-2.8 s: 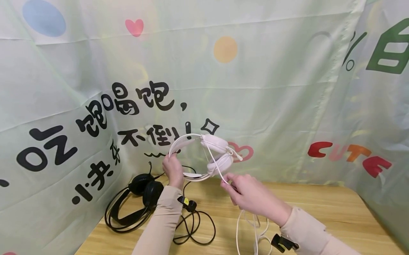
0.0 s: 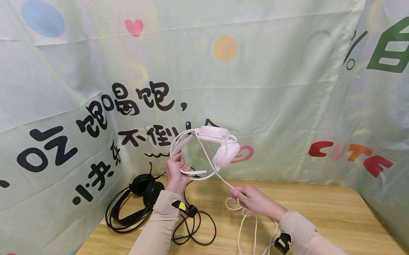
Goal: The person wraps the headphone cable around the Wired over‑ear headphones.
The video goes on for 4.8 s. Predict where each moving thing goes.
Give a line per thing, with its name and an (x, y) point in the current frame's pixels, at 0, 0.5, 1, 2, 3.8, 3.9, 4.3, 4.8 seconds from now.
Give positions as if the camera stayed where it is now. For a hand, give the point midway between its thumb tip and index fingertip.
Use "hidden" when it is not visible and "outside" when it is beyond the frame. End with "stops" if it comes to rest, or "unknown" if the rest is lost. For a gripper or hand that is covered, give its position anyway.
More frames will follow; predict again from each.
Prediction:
white wired over-ear headphones: (208, 152) (208, 153) (211, 156) (217, 167) (223, 186) (223, 187) (215, 201) (210, 205)
left hand: (182, 156) (182, 156) (183, 157) (187, 159) (200, 162) (200, 162) (203, 167) (203, 173)
right hand: (237, 199) (240, 200) (244, 202) (251, 201) unknown

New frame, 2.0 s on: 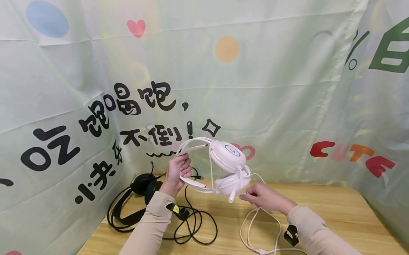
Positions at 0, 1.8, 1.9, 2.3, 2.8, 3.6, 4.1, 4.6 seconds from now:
white wired over-ear headphones: (218, 167) (224, 186) (225, 187) (216, 201) (211, 205) (212, 196) (215, 192) (214, 191)
left hand: (189, 158) (201, 162) (202, 162) (204, 167) (205, 173) stops

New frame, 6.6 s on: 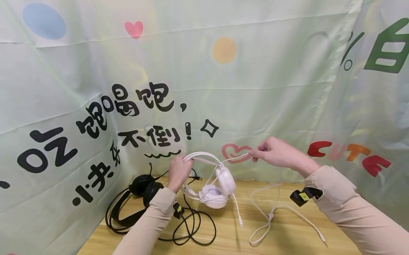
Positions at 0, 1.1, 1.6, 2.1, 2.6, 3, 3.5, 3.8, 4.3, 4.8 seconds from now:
white wired over-ear headphones: (212, 181) (216, 178) (219, 174) (218, 174) (217, 168) (217, 165) (216, 162) stops
right hand: (255, 158) (244, 160) (236, 162) (226, 172) (219, 184) (216, 189) (218, 191) (219, 192) (224, 197) (226, 198)

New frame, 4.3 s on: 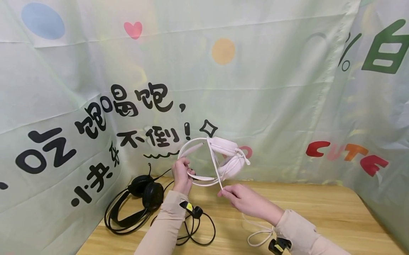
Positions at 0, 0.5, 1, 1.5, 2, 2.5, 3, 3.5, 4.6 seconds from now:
white wired over-ear headphones: (214, 161) (215, 160) (218, 159) (219, 162) (220, 166) (222, 174) (222, 190) (223, 201) (224, 196)
left hand: (190, 162) (192, 161) (193, 162) (194, 162) (192, 164) (194, 166) (195, 170) (200, 175) (210, 174)
right hand: (223, 196) (225, 198) (228, 198) (228, 200) (237, 202) (243, 203) (257, 204) (260, 197) (259, 178)

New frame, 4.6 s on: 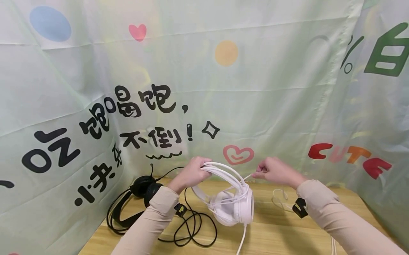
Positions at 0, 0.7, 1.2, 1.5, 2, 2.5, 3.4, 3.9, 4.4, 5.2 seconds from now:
white wired over-ear headphones: (226, 197) (227, 189) (224, 188) (218, 188) (215, 186) (211, 184) (201, 179) (202, 176) (203, 175) (209, 171)
left hand: (212, 175) (215, 173) (213, 174) (209, 174) (206, 172) (201, 171) (186, 164) (182, 164) (181, 164) (186, 163)
right hand: (261, 179) (260, 171) (260, 168) (265, 165) (268, 165) (269, 167) (272, 162) (275, 162) (269, 165) (253, 170)

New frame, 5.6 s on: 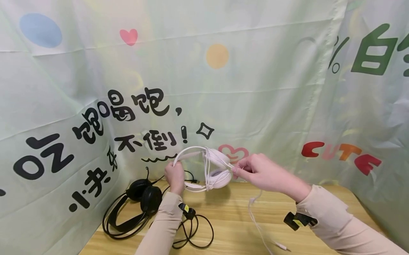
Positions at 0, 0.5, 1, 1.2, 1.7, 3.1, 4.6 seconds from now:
white wired over-ear headphones: (206, 169) (206, 166) (205, 162) (205, 160) (207, 157) (213, 161) (216, 182)
right hand: (236, 177) (227, 190) (221, 197) (220, 199) (221, 201) (234, 204) (260, 198)

